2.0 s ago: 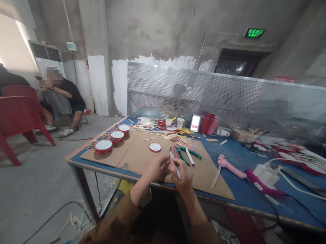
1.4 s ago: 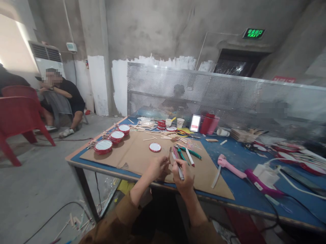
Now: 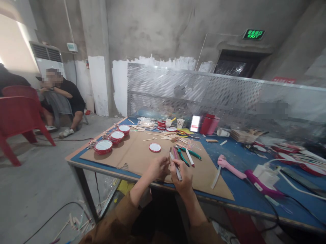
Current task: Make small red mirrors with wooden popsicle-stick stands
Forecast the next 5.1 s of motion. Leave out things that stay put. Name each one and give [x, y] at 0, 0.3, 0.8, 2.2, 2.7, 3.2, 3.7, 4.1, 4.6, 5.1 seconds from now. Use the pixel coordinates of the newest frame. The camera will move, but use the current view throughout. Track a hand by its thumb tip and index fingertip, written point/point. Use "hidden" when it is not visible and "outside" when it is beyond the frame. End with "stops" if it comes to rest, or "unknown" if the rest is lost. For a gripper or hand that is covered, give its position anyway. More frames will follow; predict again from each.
white-barreled marker pen: [176, 167] [177, 168] [177, 167] [177, 167] [180, 167] [177, 167] [178, 166] [179, 165] [181, 161] [179, 161]
right hand: [174, 165]/[172, 161] [174, 165]/[173, 161] [174, 164]/[173, 160] [174, 164]/[173, 160] [175, 164]/[174, 160] [174, 164]/[173, 160] [175, 164]/[174, 160] [175, 163]/[174, 158] [176, 161]/[175, 155] [176, 160]/[174, 155]

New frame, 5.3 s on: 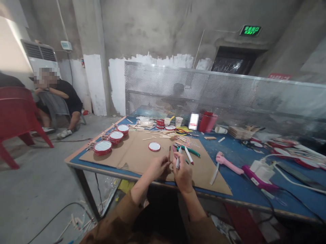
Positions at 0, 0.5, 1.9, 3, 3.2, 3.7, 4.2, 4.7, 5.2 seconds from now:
white-barreled marker pen: [178, 159] [178, 159] [180, 165] stops

